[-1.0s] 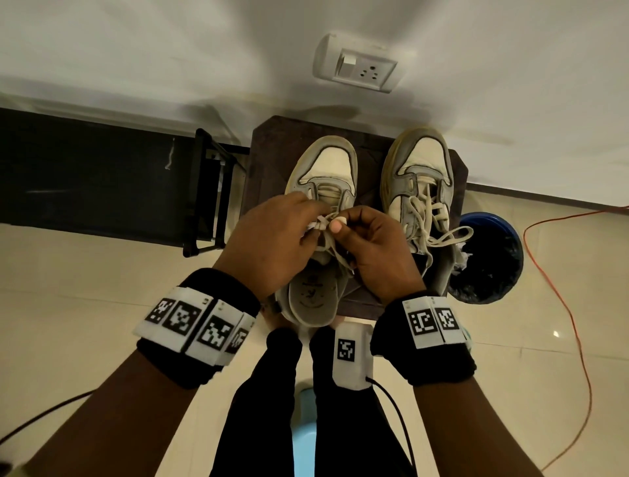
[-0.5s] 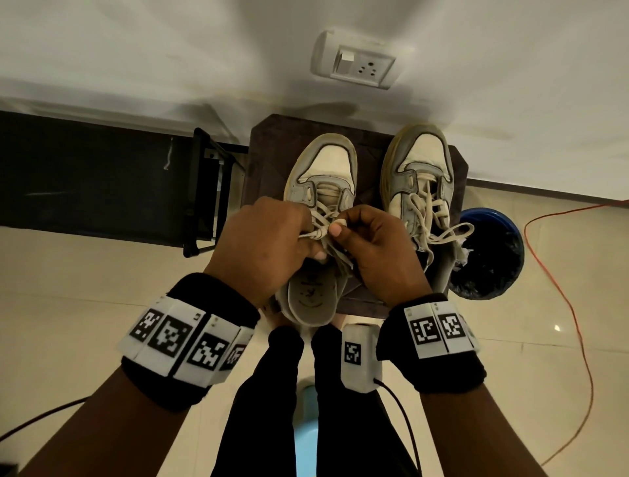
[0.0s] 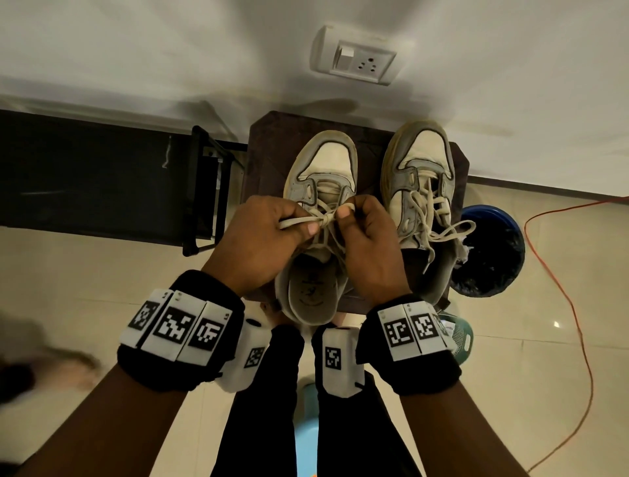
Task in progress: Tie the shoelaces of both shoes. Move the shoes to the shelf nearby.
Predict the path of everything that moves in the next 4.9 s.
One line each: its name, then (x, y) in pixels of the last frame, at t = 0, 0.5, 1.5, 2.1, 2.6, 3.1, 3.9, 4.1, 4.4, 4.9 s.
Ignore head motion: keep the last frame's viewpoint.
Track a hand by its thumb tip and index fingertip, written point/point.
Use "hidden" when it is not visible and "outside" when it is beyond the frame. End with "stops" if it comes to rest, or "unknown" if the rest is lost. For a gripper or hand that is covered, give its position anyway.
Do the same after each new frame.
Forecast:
grey and white sneaker: (320, 222) (317, 222) (319, 221) (321, 222) (331, 227) (329, 228) (329, 233) (324, 230) stops
grey and white sneaker: (421, 207) (421, 207) (421, 207) (421, 207) (421, 207) (421, 207) (421, 207) (409, 217) (409, 215) (394, 225)
left hand: (317, 223)/(321, 227) (278, 227)/(281, 233) (296, 292)/(305, 267) (318, 254)/(315, 251) (344, 252)/(335, 241) (339, 255)/(342, 244) (327, 266)/(327, 250) (319, 309)/(318, 301) (326, 325)/(327, 315) (319, 344)/(324, 325)
right hand: (341, 206)/(336, 210) (371, 228)/(369, 231) (316, 336)/(314, 329) (321, 330)/(311, 313) (288, 320)/(303, 315) (305, 350)/(319, 351) (328, 336)/(319, 314) (373, 320)/(377, 284) (412, 320)/(408, 296) (393, 343)/(391, 331)

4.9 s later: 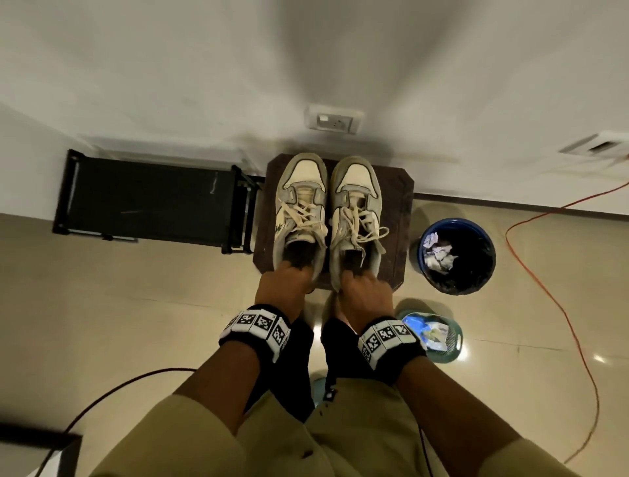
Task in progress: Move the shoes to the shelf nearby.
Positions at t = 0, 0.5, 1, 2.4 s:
grey and white sneaker: (301, 216) (227, 212) (40, 240) (126, 191)
grey and white sneaker: (356, 219) (301, 208) (150, 231) (170, 193)
left hand: (299, 286)/(303, 277) (233, 292)/(237, 276) (59, 310)/(70, 292) (113, 236)/(123, 227)
right hand: (345, 286)/(345, 281) (281, 282)/(286, 278) (112, 309)/(122, 304) (144, 235)/(146, 233)

